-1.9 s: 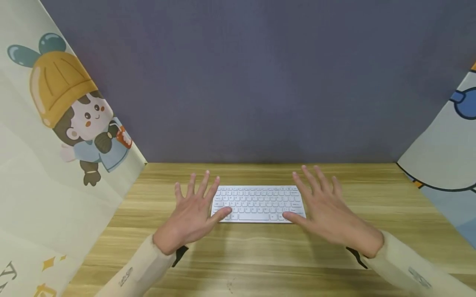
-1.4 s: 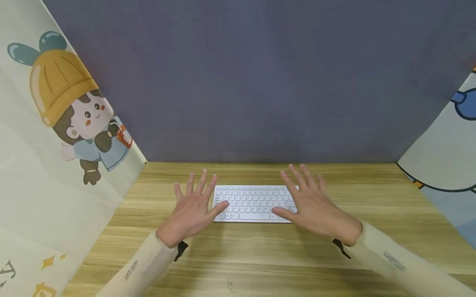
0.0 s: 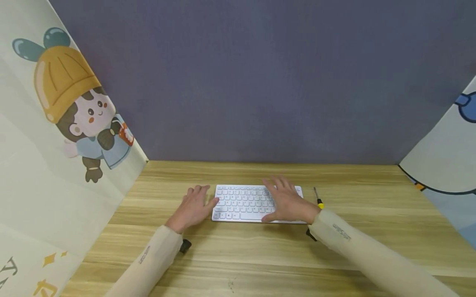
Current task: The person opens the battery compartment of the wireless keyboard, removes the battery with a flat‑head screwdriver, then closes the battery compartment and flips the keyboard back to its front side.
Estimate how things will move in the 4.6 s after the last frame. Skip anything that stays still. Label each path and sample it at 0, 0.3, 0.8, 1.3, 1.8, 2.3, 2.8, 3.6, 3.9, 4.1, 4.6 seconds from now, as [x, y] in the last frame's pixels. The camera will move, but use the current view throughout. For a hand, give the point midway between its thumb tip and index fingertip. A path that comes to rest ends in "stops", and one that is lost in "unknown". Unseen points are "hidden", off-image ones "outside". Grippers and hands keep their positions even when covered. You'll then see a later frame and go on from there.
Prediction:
white wireless keyboard: [259, 203] [259, 203] [259, 203] [258, 203] [258, 202] [258, 200] [256, 198] [254, 192] [252, 190] [250, 189] [246, 185]
left hand: [215, 193] [217, 196] [220, 197] [220, 196] [221, 191] [220, 186] [217, 181] [211, 173] [210, 170] [209, 167] [209, 163]
right hand: [265, 201] [264, 202] [262, 204] [261, 206] [261, 205] [260, 202] [259, 199] [257, 193] [256, 192] [255, 191] [253, 190]

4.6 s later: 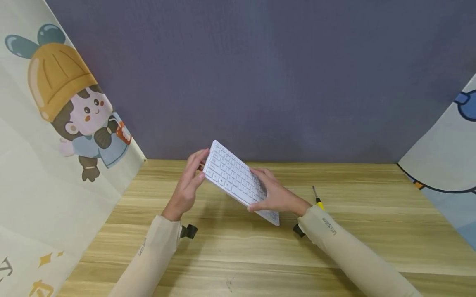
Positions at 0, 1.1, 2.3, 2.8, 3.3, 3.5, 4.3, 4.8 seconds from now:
white wireless keyboard: [244, 185] [249, 180] [256, 178] [257, 178] [259, 178] [259, 178] [259, 179] [263, 179]
left hand: [207, 163] [232, 152] [249, 154] unknown
right hand: [251, 189] [255, 188] [260, 171] [261, 165] [263, 159] [265, 156] [267, 144] [273, 140]

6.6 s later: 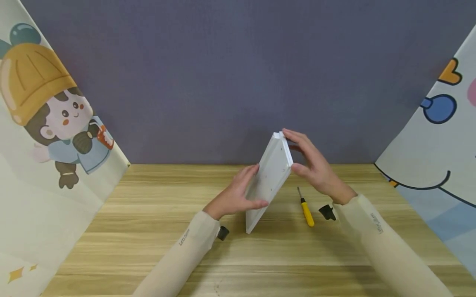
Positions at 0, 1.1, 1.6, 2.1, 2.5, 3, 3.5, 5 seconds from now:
white wireless keyboard: [266, 182] [256, 191] [249, 197] [245, 200] [244, 204] [244, 208] stops
small white battery cover: hidden [279, 157] [274, 165] [272, 172] [271, 180] [271, 189] [272, 193] [266, 193]
left hand: [265, 183] [250, 196] [241, 202] [237, 205] [237, 207] [240, 213] [241, 214] [229, 212]
right hand: [290, 148] [296, 169] [292, 183] [288, 191] [284, 200] [283, 208] [283, 213] [268, 194]

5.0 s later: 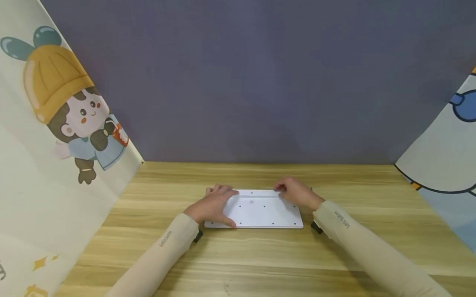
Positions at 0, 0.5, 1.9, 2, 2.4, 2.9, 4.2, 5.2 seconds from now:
left hand: [239, 211] [220, 209] stops
right hand: [279, 194] [280, 195] [281, 195] [281, 195] [280, 195] [277, 187] [278, 183] [312, 193]

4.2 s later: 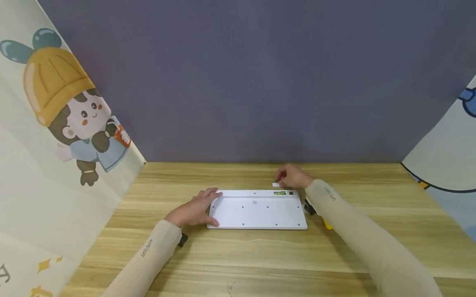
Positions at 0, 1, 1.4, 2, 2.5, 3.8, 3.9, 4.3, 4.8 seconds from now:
yellow-handled screwdriver: [327, 224] [327, 224] [327, 224] [324, 210] [323, 208] [305, 181] [301, 181] [297, 181] [293, 180]
right hand: [281, 183] [316, 193] [327, 206] [328, 216] [332, 212] [319, 176] [314, 176] [310, 177] [304, 177]

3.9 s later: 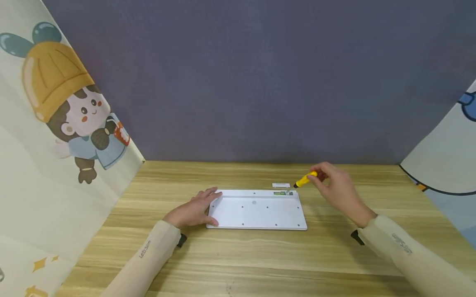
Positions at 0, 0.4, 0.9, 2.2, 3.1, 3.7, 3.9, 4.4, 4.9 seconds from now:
yellow-handled screwdriver: [302, 181] [298, 181] [295, 181] [301, 179] [287, 179] [286, 176] [292, 174] [305, 174] [309, 179]
right hand: [313, 177] [309, 178] [303, 177] [310, 181] [285, 181] [285, 172] [295, 169] [314, 170] [321, 176]

